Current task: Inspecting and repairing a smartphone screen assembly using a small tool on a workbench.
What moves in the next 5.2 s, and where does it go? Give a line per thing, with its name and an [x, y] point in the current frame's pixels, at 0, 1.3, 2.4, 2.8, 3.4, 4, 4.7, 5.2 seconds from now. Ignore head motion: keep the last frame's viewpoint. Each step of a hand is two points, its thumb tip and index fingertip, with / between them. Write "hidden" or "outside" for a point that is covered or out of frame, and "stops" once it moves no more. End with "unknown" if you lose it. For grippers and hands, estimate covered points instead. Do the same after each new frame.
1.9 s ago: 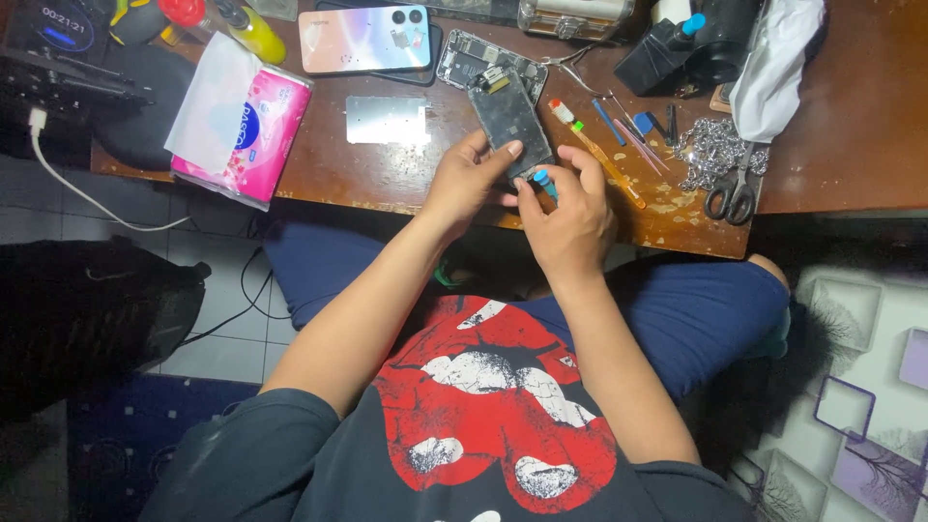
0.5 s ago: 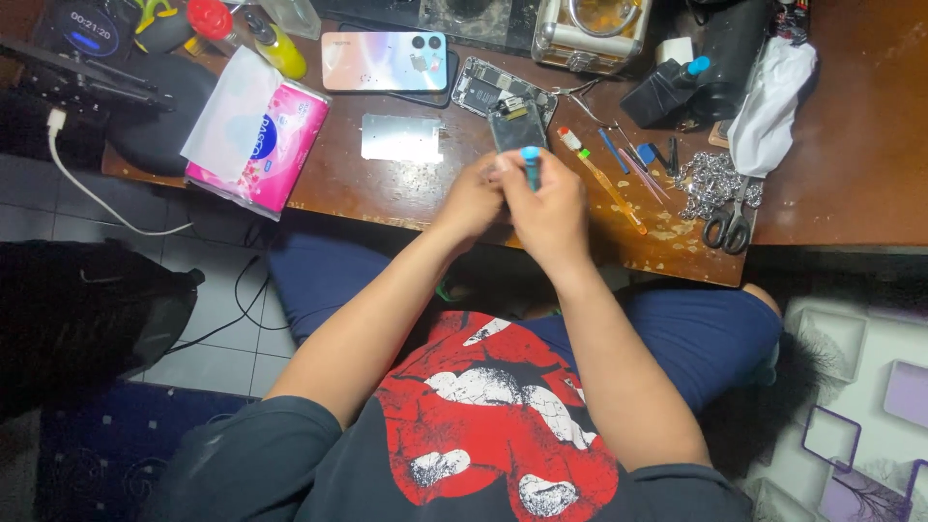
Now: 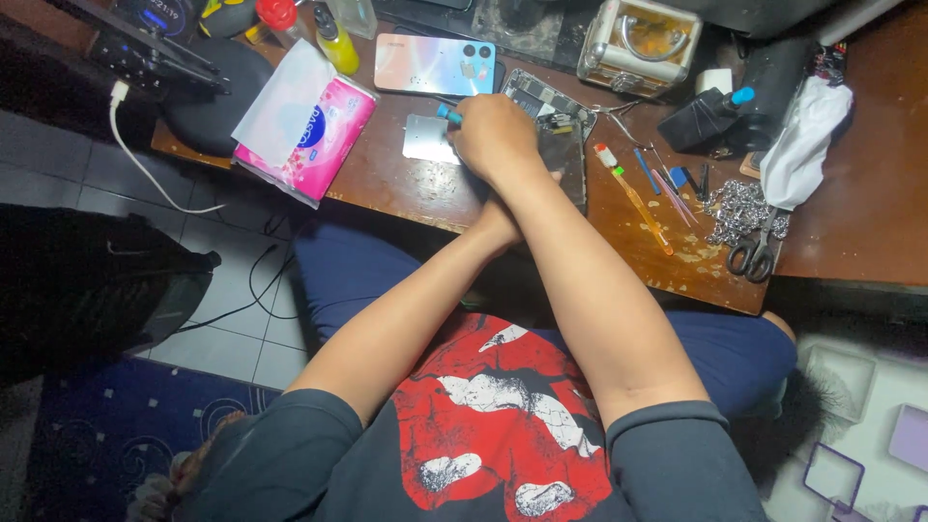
smartphone screen assembly: [563, 164] [550, 164] [539, 179] [537, 179] [562, 161] stops
blue precision screwdriver: [452, 116] [624, 214] stops
pink tweezers: [674, 197] [674, 197] [671, 197] [707, 193] [609, 269] [603, 269] [610, 266] [627, 263]
left hand: [533, 178]/[545, 160] [549, 178]/[555, 174] [558, 187]/[555, 170] [542, 178]/[545, 164] [524, 129]/[591, 130] stops
right hand: [453, 134]/[461, 136] [585, 222]/[587, 219] [676, 217]/[686, 208] [690, 206]/[696, 207] [588, 261]/[610, 267] [583, 254]/[604, 264] [590, 253]/[609, 258] [605, 252]/[628, 260]

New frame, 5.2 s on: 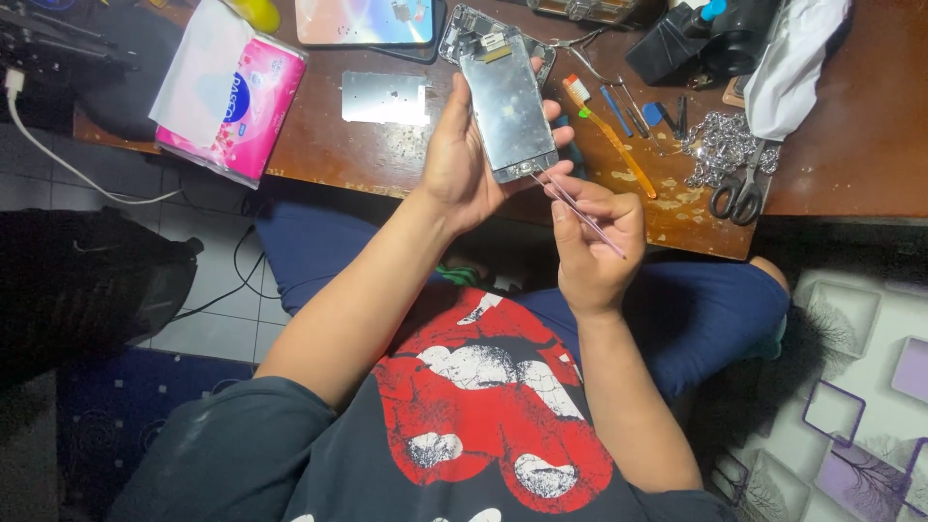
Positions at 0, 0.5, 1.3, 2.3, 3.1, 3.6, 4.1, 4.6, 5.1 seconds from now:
smartphone screen assembly: [509, 109] [514, 105] [516, 106] [521, 118] [526, 128] [533, 131] [535, 131] [539, 136] [538, 141]
pink tweezers: [581, 216] [556, 223] [562, 223] [580, 214] [567, 225] [564, 233] [560, 233] [557, 232] [550, 244]
left hand: [457, 72]/[539, 63] [466, 68]/[547, 62] [468, 68]/[554, 71] [478, 74]/[560, 81] [469, 73]/[567, 111] [462, 66]/[574, 120] [461, 61]/[572, 122] [475, 66]/[569, 138] [476, 69]/[579, 126]
right hand: [559, 206]/[585, 212] [534, 214]/[549, 216] [535, 212]/[557, 209] [555, 206]/[573, 206] [530, 214]/[543, 213] [532, 219]/[538, 219] [530, 219]/[536, 219] [530, 217]/[531, 223] [526, 225]/[526, 227]

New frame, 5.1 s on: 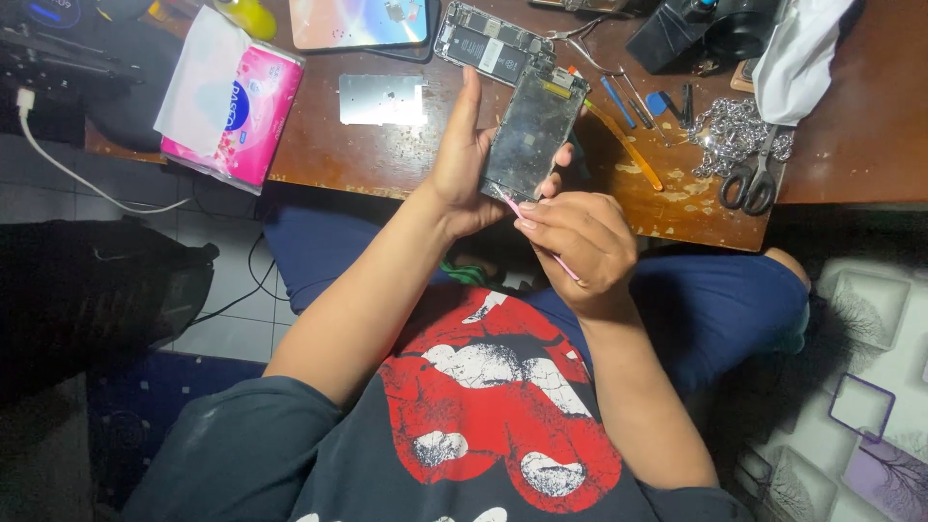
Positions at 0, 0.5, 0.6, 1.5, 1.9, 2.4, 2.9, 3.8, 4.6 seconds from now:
smartphone screen assembly: [532, 136] [531, 138] [531, 139] [511, 103] [513, 106] [517, 108] [520, 106] [509, 107] [521, 132]
pink tweezers: [542, 242] [536, 242] [535, 243] [560, 219] [554, 215] [553, 217] [551, 218] [582, 217] [558, 230]
left hand: [466, 66]/[574, 119] [466, 66]/[574, 121] [465, 66]/[576, 117] [456, 73]/[545, 53] [462, 76]/[544, 59] [461, 72]/[549, 57] [465, 74]/[556, 56] [449, 72]/[545, 56] [467, 94]/[550, 80]
right hand: [521, 222]/[522, 225] [518, 224]/[519, 227] [519, 225]/[517, 228] [546, 186]/[558, 221] [539, 176]/[550, 210] [539, 179]/[541, 201] [542, 180]/[544, 212] [604, 188]/[553, 184] [540, 194]/[543, 190]

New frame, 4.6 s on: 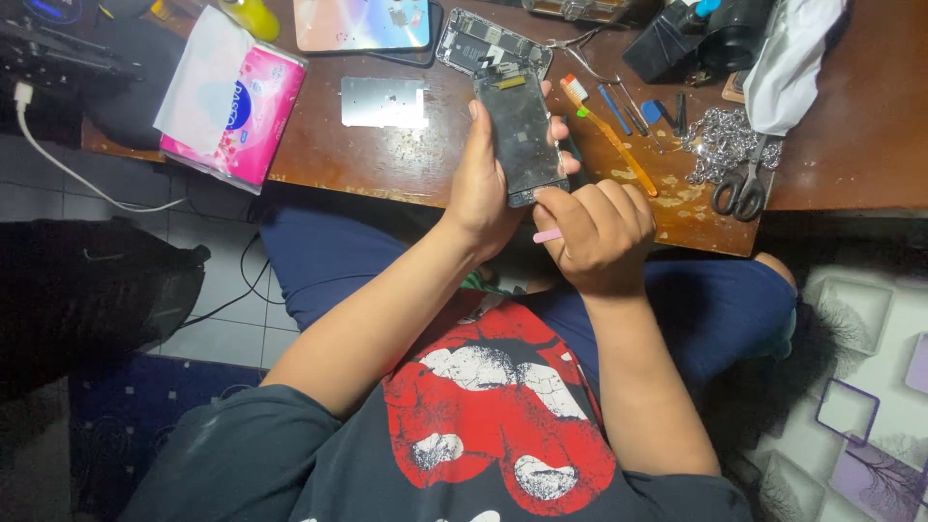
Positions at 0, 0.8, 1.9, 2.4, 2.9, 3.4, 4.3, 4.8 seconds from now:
smartphone screen assembly: [522, 138] [526, 138] [543, 149] [555, 149] [558, 155] [540, 158] [482, 158] [482, 159]
pink tweezers: [558, 233] [555, 240] [604, 198] [612, 205] [616, 213] [563, 215] [606, 149] [603, 148]
left hand: [471, 100]/[551, 89] [477, 100]/[558, 82] [523, 111]/[528, 119] [531, 143]/[536, 146] [512, 133]/[536, 152] [558, 181]/[518, 116] [488, 186]/[483, 120] [496, 184]/[493, 139]
right hand: [542, 198]/[543, 194] [539, 201]/[540, 197] [555, 179]/[550, 197] [560, 179]/[556, 199] [563, 185]/[556, 205] [514, 199]/[527, 212] [604, 150]/[603, 138] [565, 158]/[579, 152]

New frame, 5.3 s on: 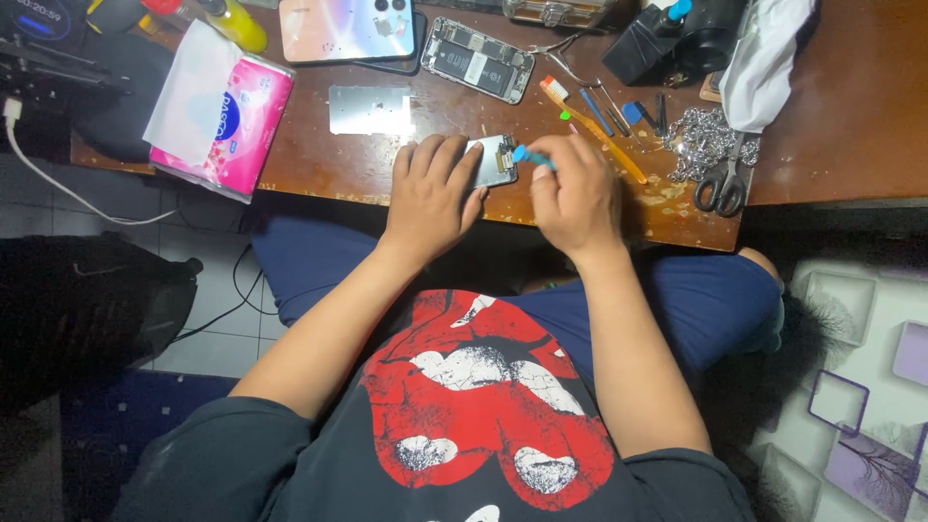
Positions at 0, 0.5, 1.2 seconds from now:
blue precision screwdriver: [538, 160] [517, 180] [523, 181]
right hand: [542, 166]/[531, 151] [525, 187]/[509, 155] [532, 183]/[519, 148]

